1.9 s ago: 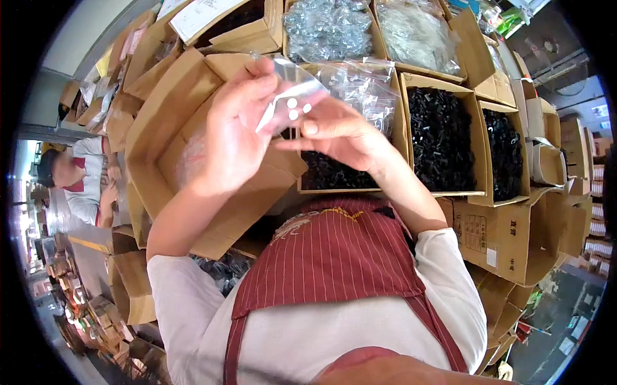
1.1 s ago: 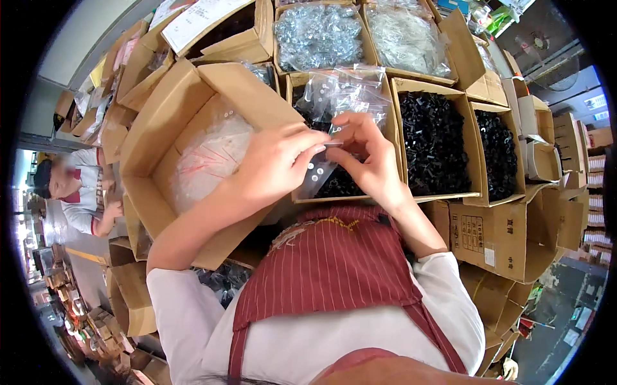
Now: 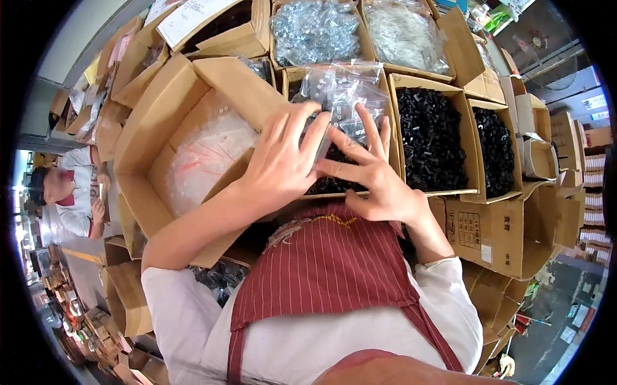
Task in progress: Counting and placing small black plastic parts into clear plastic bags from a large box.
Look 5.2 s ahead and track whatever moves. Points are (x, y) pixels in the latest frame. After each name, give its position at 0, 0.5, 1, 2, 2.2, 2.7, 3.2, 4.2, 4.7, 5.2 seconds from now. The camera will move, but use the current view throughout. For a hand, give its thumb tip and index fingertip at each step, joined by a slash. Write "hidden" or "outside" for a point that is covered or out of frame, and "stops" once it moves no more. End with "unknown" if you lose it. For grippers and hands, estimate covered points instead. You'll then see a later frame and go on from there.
small clear zip bag with white washers: (317, 142) (310, 155) (304, 141) (298, 134) (298, 134) (300, 135) (301, 137) (299, 137) (297, 135) (302, 137)
handful of small black plastic parts: hidden hidden hidden (353, 166) (351, 165) (350, 164) (358, 169) (347, 156) (344, 157) (359, 143)
left hand: (323, 160)/(323, 132) (314, 162)/(313, 147) (322, 158)/(321, 142) (321, 146)/(321, 130) (320, 146)/(321, 131) (320, 145)/(322, 131) (322, 148)/(322, 136) (321, 142)/(322, 130) (320, 139)/(322, 128) (322, 148)/(323, 131)
right hand: (355, 190)/(322, 166) (344, 162)/(329, 154) (316, 182)/(326, 168) (360, 140)/(333, 143) (360, 164)/(334, 142) (354, 158)/(330, 144) (341, 153)/(336, 161) (356, 137)/(329, 131) (367, 166)/(325, 132) (370, 125)/(345, 116)

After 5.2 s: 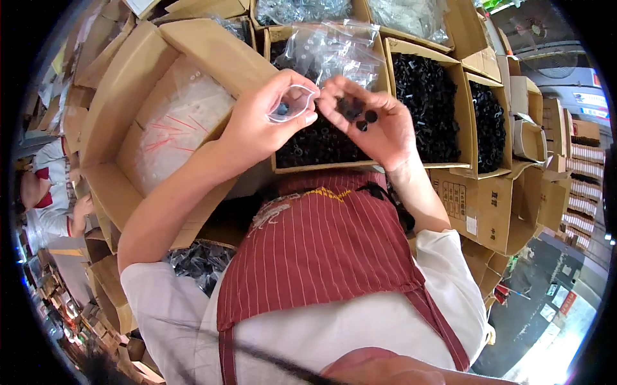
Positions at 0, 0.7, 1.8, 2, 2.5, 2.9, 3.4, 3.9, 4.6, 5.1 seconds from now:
small clear zip bag with white washers: (291, 104) (297, 112) (313, 53) (316, 55) hidden hidden hidden hidden hidden hidden
small clear zip bag with white washers: hidden hidden (193, 81) (186, 80) (278, 60) (309, 131) (304, 155) (308, 131) (295, 111) (278, 101)
handful of small black plastic parts: (356, 112) (299, 110) hidden hidden hidden hidden hidden hidden hidden hidden
left hand: (315, 117)/(317, 97) (328, 121)/(319, 94) (200, 76)/(183, 61) (186, 71)/(184, 64) (264, 50)/(254, 48) (307, 110)/(310, 81) (319, 126)/(304, 127) (317, 137)/(314, 112) (314, 127)/(310, 112) (310, 115)/(307, 99)
right hand: (370, 92)/(341, 81) (299, 81)/(278, 106) (319, 38)/(322, 21) (336, 45)/(331, 25) (300, 84)/(293, 68) (335, 111)/(333, 83) (320, 161)/(310, 119) (350, 156)/(320, 137) (304, 150)/(305, 130) (336, 112)/(325, 119)

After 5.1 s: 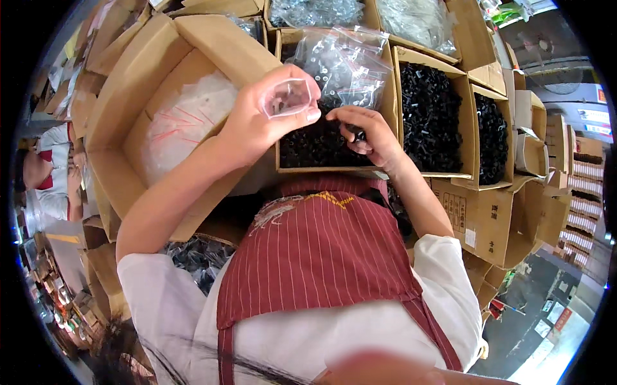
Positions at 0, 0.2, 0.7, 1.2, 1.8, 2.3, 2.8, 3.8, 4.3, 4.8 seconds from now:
small clear zip bag with white washers: (287, 99) (272, 93) (257, 80) (263, 80) (274, 89) (283, 94) (279, 94) stops
handful of small black plastic parts: (357, 134) (349, 129) (349, 134) (349, 133) hidden hidden (354, 130) (342, 119) (336, 121) (341, 129)
left hand: (318, 115)/(315, 99) (308, 103)/(306, 84) (293, 78)/(296, 59) (294, 80)/(300, 61) (308, 95)/(314, 78) (312, 101)/(316, 83) (309, 100)/(315, 80) (303, 88)/(312, 69) (304, 91)/(310, 71) (306, 97)/(311, 78)
right hand: (342, 116)/(331, 122) (355, 104)/(328, 110) (354, 118)/(320, 110) (354, 123)/(325, 110) (329, 137)/(320, 125) (329, 138)/(328, 128) (337, 120)/(334, 126) (359, 106)/(328, 91) (359, 137)/(319, 94) (341, 116)/(317, 100)

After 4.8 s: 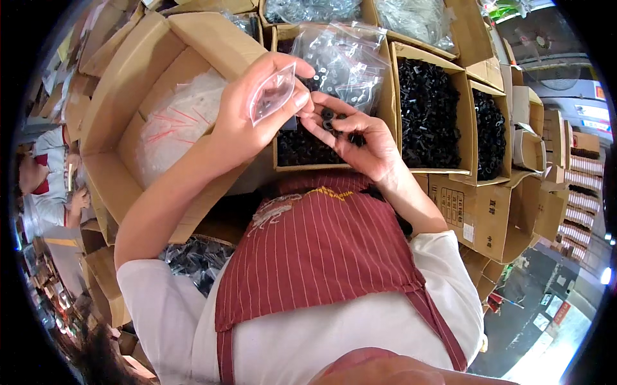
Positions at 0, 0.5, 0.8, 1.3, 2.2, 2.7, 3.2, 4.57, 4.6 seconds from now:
small clear zip bag with white washers: (275, 97) (311, 130) (306, 122) (299, 114) (333, 74) (325, 71) (325, 71) hidden hidden
small clear zip bag with white washers: hidden hidden hidden hidden (206, 78) (186, 64) (184, 50) (345, 108) (343, 105)
handful of small black plastic parts: (339, 127) (323, 122) (309, 119) (293, 118) hidden hidden hidden hidden hidden
left hand: (304, 95)/(309, 76) (330, 144)/(325, 127) (332, 145)/(320, 93) (328, 138)/(335, 102) (193, 72)/(196, 67) (186, 31)/(176, 37) (175, 17)/(167, 17) (315, 118)/(314, 100) (315, 125)/(313, 97)
right hand: (339, 113)/(315, 97) (365, 40)/(371, 108) (312, 47)/(301, 110) (324, 125)/(299, 106) (353, 64)/(349, 52) (350, 68)/(345, 46) (339, 68)/(348, 32) (366, 119)/(361, 97) (371, 115)/(365, 95)

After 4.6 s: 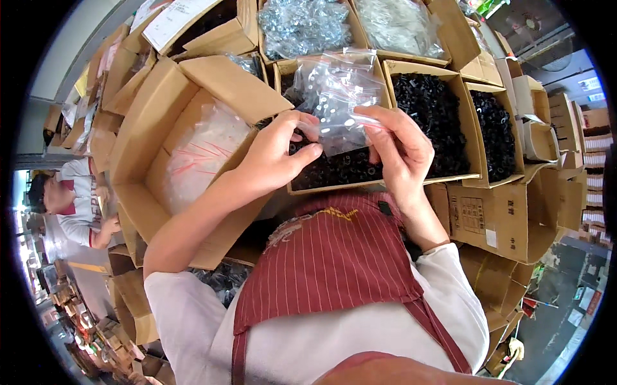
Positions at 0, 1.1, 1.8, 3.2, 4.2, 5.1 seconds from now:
small clear zip bag with white washers: (339, 128) (319, 156) (304, 148) (286, 129) (295, 141) (253, 141)
handful of small black plastic parts: hidden hidden hidden (346, 148) (373, 132) (303, 140)
left hand: (318, 149)/(314, 125) (325, 156)/(310, 145) (311, 146)/(314, 128) (320, 142)/(321, 107) (328, 162)/(328, 136) (327, 153)/(332, 121)
right hand: (364, 133)/(355, 117) (356, 154)/(344, 130) (347, 152)/(340, 144) (363, 148)/(327, 133) (361, 95)/(365, 120) (336, 138)/(318, 133)

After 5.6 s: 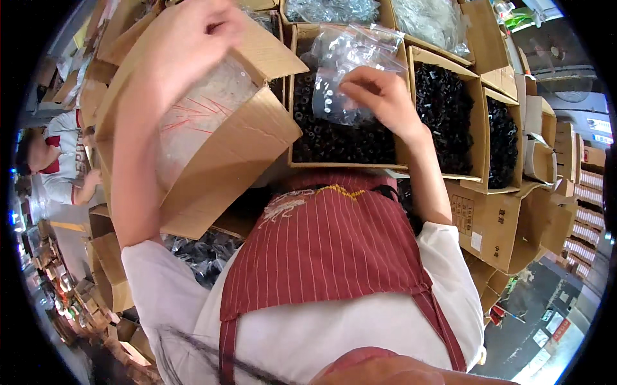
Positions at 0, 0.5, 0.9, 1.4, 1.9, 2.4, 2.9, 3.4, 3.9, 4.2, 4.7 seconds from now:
small clear zip bag with white washers: hidden (213, 76) (218, 46) (333, 58) (333, 126) (323, 140) (331, 94) (333, 136) (323, 117) (320, 109) (316, 107)
left hand: (242, 27)/(248, 21) (203, 67)/(209, 67) (209, 19)/(223, 15) (301, 58)/(293, 29) (327, 97)/(325, 93) (343, 119)/(334, 110) (334, 121)/(343, 81) (339, 142)/(334, 128) (335, 133)/(328, 122) (336, 122)/(329, 114) (334, 118)/(331, 111)
right hand: (347, 88)/(345, 84) (365, 71)/(361, 60) (337, 81)/(343, 40) (352, 75)/(354, 65) (347, 107)/(352, 86) (330, 150)/(323, 105) (376, 137)/(345, 118) (354, 139)/(363, 135) (339, 135)/(357, 135) (376, 105)/(353, 120) (386, 123)/(354, 114)

